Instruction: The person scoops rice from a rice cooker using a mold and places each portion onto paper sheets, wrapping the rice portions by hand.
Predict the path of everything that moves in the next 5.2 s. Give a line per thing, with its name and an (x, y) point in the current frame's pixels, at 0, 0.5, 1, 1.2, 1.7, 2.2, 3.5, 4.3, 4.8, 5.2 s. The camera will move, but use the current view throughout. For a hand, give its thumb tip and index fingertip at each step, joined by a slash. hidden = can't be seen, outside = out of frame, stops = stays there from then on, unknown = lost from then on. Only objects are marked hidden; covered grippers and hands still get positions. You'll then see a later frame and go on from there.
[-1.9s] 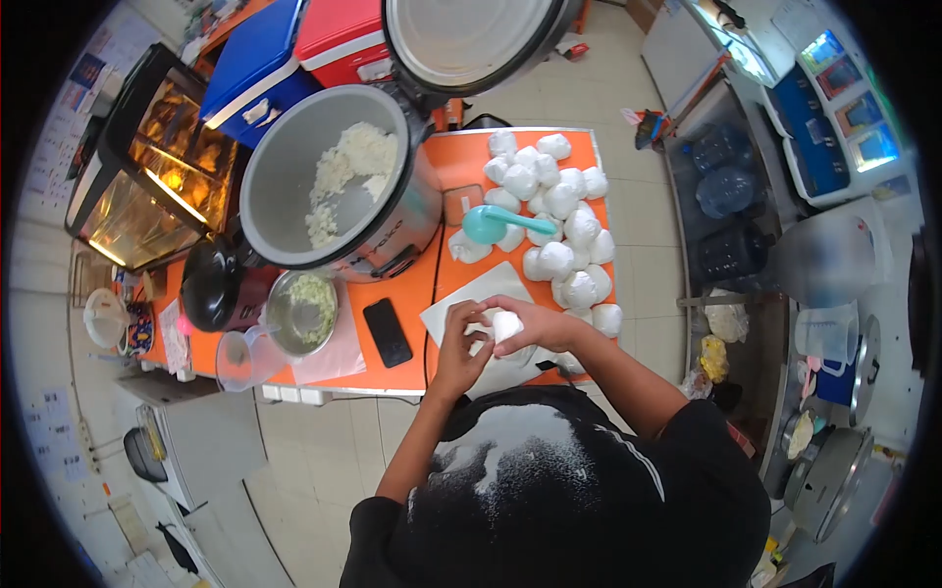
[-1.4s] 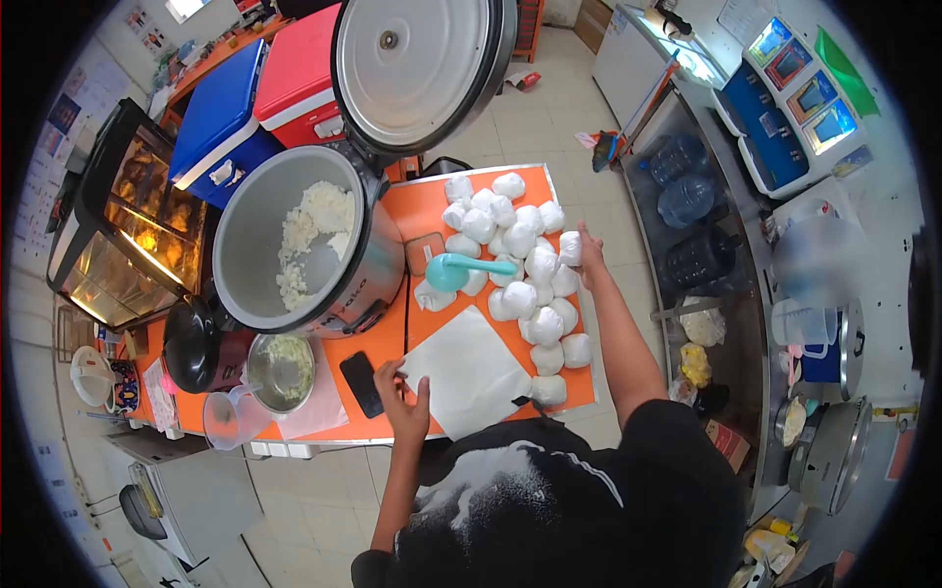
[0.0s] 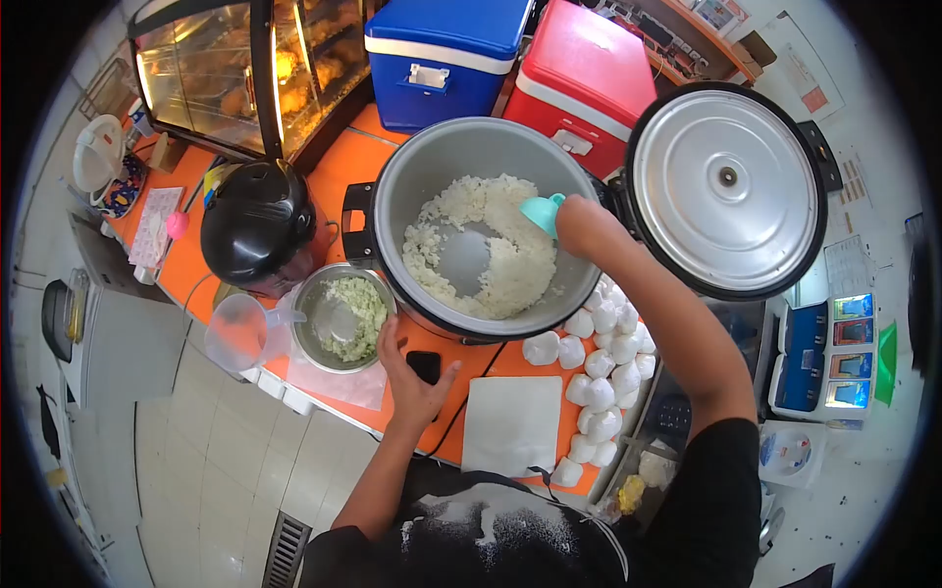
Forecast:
teal rice mold scoop: (542, 213) (486, 281) (469, 278) (479, 290) (449, 298) (572, 394) (611, 370) (622, 372) stops
molded rice portion: hidden hidden hidden hidden hidden (552, 384) (513, 427) stops
left hand: (456, 362)/(394, 320) (468, 345)/(394, 300) (462, 352)/(391, 301) (459, 358)/(391, 300) (459, 361)/(398, 300) (444, 382)/(432, 345) (507, 441)/(514, 420) (490, 409)/(496, 386) (496, 406)/(495, 394) (511, 413)/(512, 400)
right hand: (568, 228)/(569, 220) (520, 300)/(526, 301) (498, 286)/(494, 272) (503, 295)/(507, 282) (480, 293)/(482, 283) (586, 393)/(569, 393) (622, 397)/(645, 386) (540, 462)/(544, 448) (539, 472)/(541, 454) (541, 473)/(543, 454)

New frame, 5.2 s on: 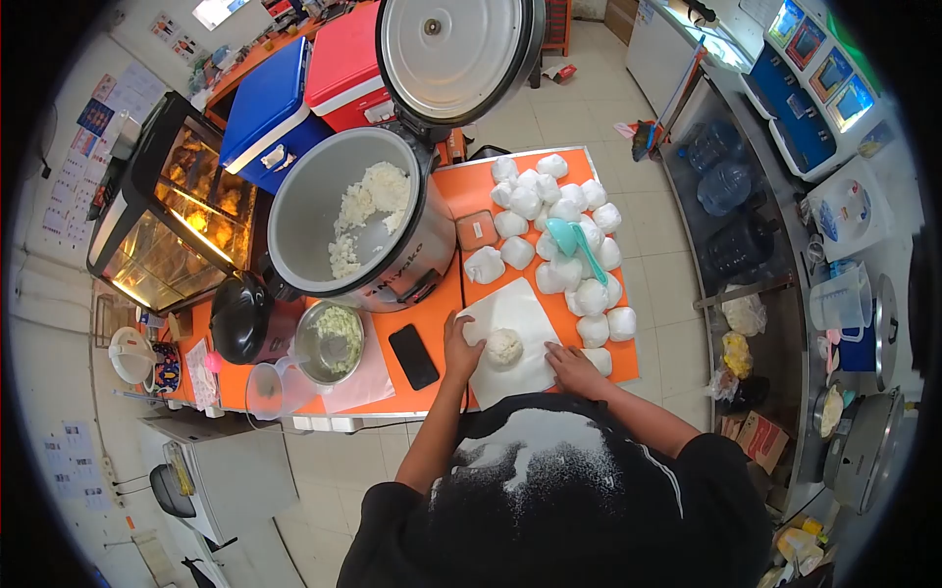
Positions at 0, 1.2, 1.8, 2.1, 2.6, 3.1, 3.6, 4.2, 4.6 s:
white paper rice wrapper: (505, 343) (507, 346) (509, 345) (509, 346) (511, 356) (486, 353) (494, 353) (504, 366) (503, 354)
left hand: (482, 335)/(474, 323) (469, 336)/(466, 332) (474, 335)/(469, 312) (467, 329)/(441, 305) (473, 374)/(475, 362) (464, 365)/(463, 357) (472, 360)/(467, 360) (483, 376)/(489, 376) (499, 357)/(491, 345)
right hand: (559, 377)/(549, 357) (552, 386)/(549, 354) (552, 386)/(549, 354) (554, 385)/(549, 353) (542, 355)/(542, 341) (507, 366)/(484, 346) (497, 365)/(478, 340) (523, 380)/(519, 360) (508, 353)/(510, 352)

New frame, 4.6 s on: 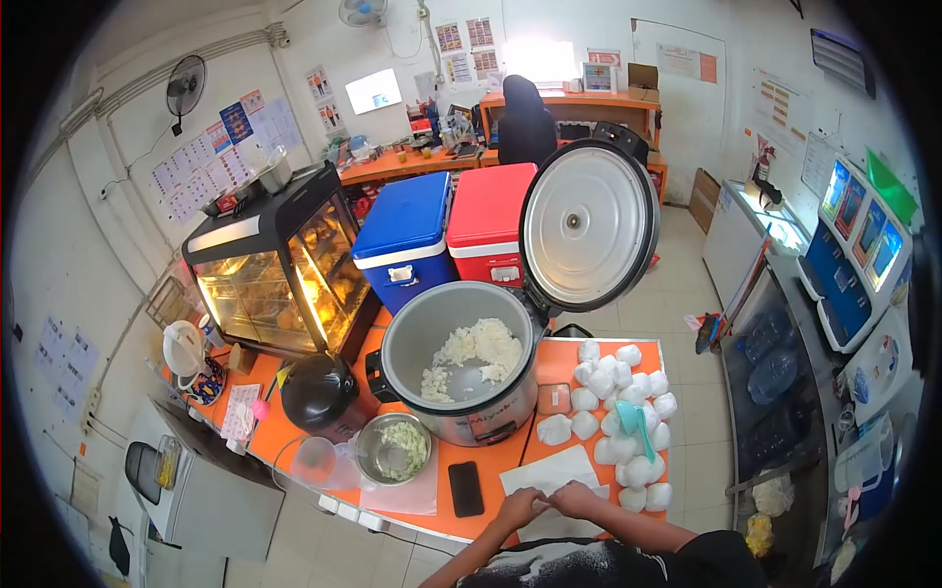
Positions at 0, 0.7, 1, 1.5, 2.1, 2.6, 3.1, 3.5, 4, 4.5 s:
white paper rice wrapper: (553, 503) (550, 500) (549, 502) (556, 506) (551, 501) (552, 512) (555, 506) (573, 498) (571, 502) (582, 399)
left hand: (547, 506)/(543, 495) (534, 506)/(526, 495) (534, 508)/(530, 504) (532, 520)/(538, 509) (537, 511)/(533, 505) (540, 516)/(549, 504) (556, 512)/(557, 501) (567, 515)/(568, 497) (567, 503)/(573, 478) (502, 498)/(495, 479)
right hand: (555, 505)/(556, 504) (572, 489)/(571, 483) (571, 492)/(569, 490) (580, 506)/(575, 498) (567, 498)/(572, 491) (570, 506)/(568, 506) (564, 496)/(564, 492) (560, 510)/(567, 493) (567, 526)/(564, 496) (570, 413)/(588, 391)

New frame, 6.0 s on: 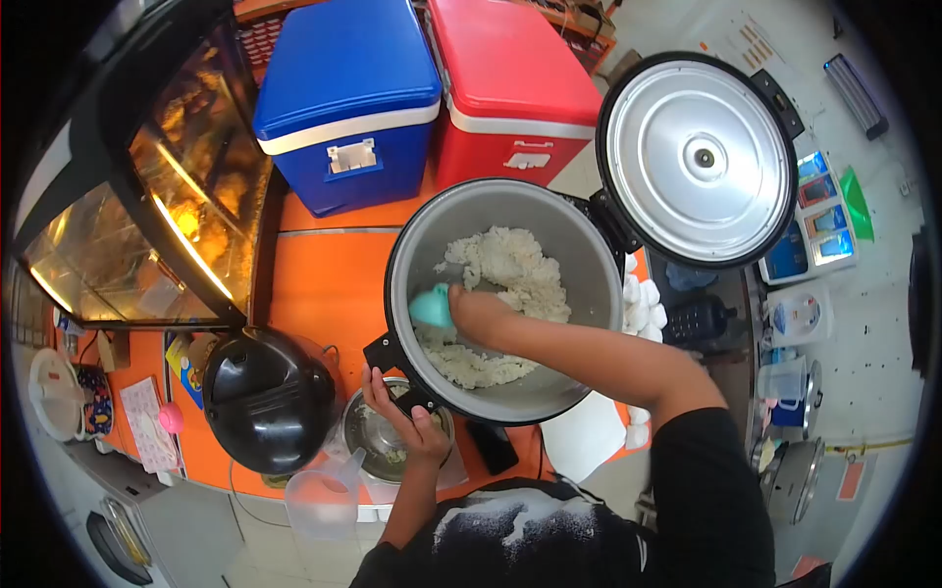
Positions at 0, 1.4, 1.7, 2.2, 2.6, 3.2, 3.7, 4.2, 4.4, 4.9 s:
teal rice mold scoop: (433, 307) (478, 366) (463, 320) (448, 357) (457, 306) (440, 338) (616, 403) (579, 430) (580, 428) (628, 378)
molded rice portion: hidden hidden hidden hidden hidden (426, 342) (604, 409) (595, 422) (592, 425) (588, 431)
left hand: (419, 404)/(373, 370) (417, 406)/(378, 369) (417, 406)/(378, 369) (416, 408)/(379, 369) (421, 408)/(379, 370) (423, 412)/(381, 370) (428, 412)/(385, 374) (577, 455)/(564, 426) (574, 463)/(557, 422) (556, 427)/(542, 415)
right hand: (464, 314)/(462, 292) (522, 367)/(518, 366) (489, 332)/(491, 319) (484, 374)/(485, 368) (492, 329)/(488, 311) (467, 356)/(470, 367) (639, 414)/(635, 433) (594, 451)/(600, 427) (589, 441)/(595, 417) (647, 388)/(648, 368)

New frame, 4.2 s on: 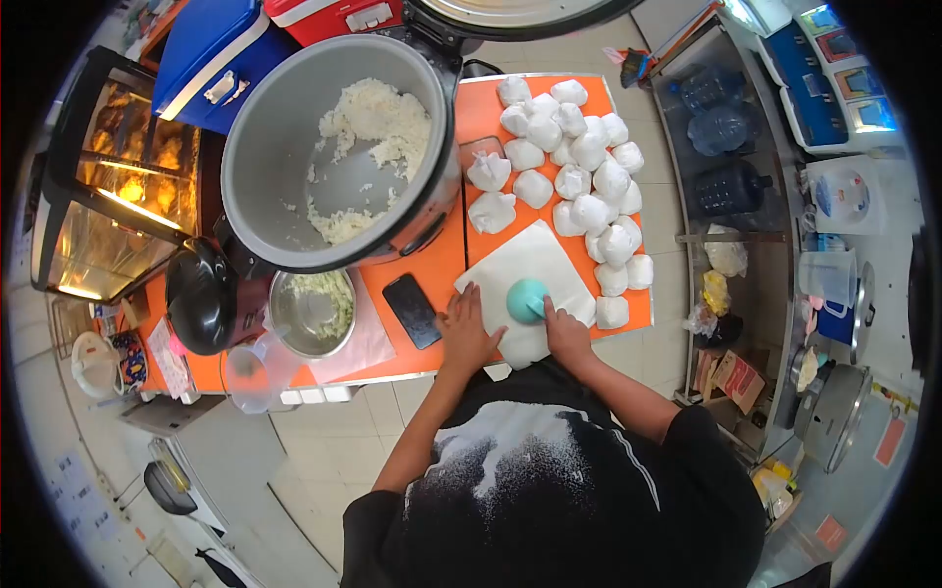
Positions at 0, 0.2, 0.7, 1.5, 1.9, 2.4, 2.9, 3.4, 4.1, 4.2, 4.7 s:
teal rice mold scoop: (528, 300) (525, 296) (563, 227) (589, 174) stops
white paper rice wrapper: (524, 288) (524, 288) (524, 288) (534, 299) (529, 295) (531, 296) (529, 296) (533, 311) (531, 315) stops
molded rice portion: (474, 276) (495, 285) (531, 299) (531, 299) (531, 299) (531, 299) (531, 299) hidden hidden hidden hidden
left hand: (501, 327)/(476, 289) (515, 340)/(483, 286) (472, 291)/(449, 276) (510, 323)/(488, 296) (493, 300)/(478, 279) (516, 304)/(512, 297) (513, 286)/(499, 274) (516, 332)/(519, 326) (482, 327)/(486, 308) (483, 325)/(483, 311) (506, 330)/(507, 337)
right hand: (545, 327)/(549, 295) (527, 312)/(536, 281) (577, 237)/(584, 211) (526, 261)/(518, 244) (571, 299)/(567, 288) (574, 320)/(569, 305) (578, 321)/(573, 308) (553, 321)/(543, 301) (553, 345)/(536, 311) (554, 344)/(538, 311) (553, 352)/(544, 318)

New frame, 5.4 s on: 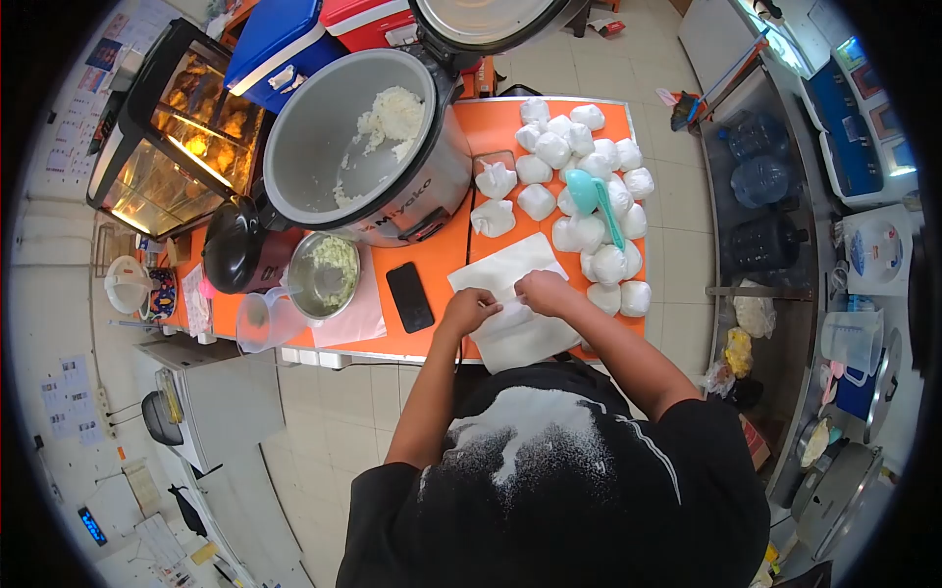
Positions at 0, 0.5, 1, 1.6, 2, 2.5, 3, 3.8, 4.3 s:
teal rice mold scoop: (586, 191) (586, 191) (586, 191) (586, 191) (586, 191) (586, 191) (586, 191) (587, 191) (534, 131)
white paper rice wrapper: (515, 316) (510, 304) (515, 312) (514, 305) (515, 312) (512, 311) (526, 320) (534, 179) (461, 167)
left hand: (499, 310)/(493, 305) (491, 310)/(485, 301) (497, 336)/(496, 313) (492, 316)/(488, 313) (497, 312)/(506, 296) (506, 318)/(510, 307) (527, 340)/(517, 288) (539, 185)/(521, 172) (440, 273)/(429, 251)
right hand: (527, 302)/(524, 298) (531, 289)/(530, 276) (541, 319)/(533, 303) (541, 308)/(534, 291) (532, 300)/(523, 291) (520, 303)/(520, 285) (522, 347)/(498, 287) (605, 213)/(618, 195) (550, 145)/(550, 122)

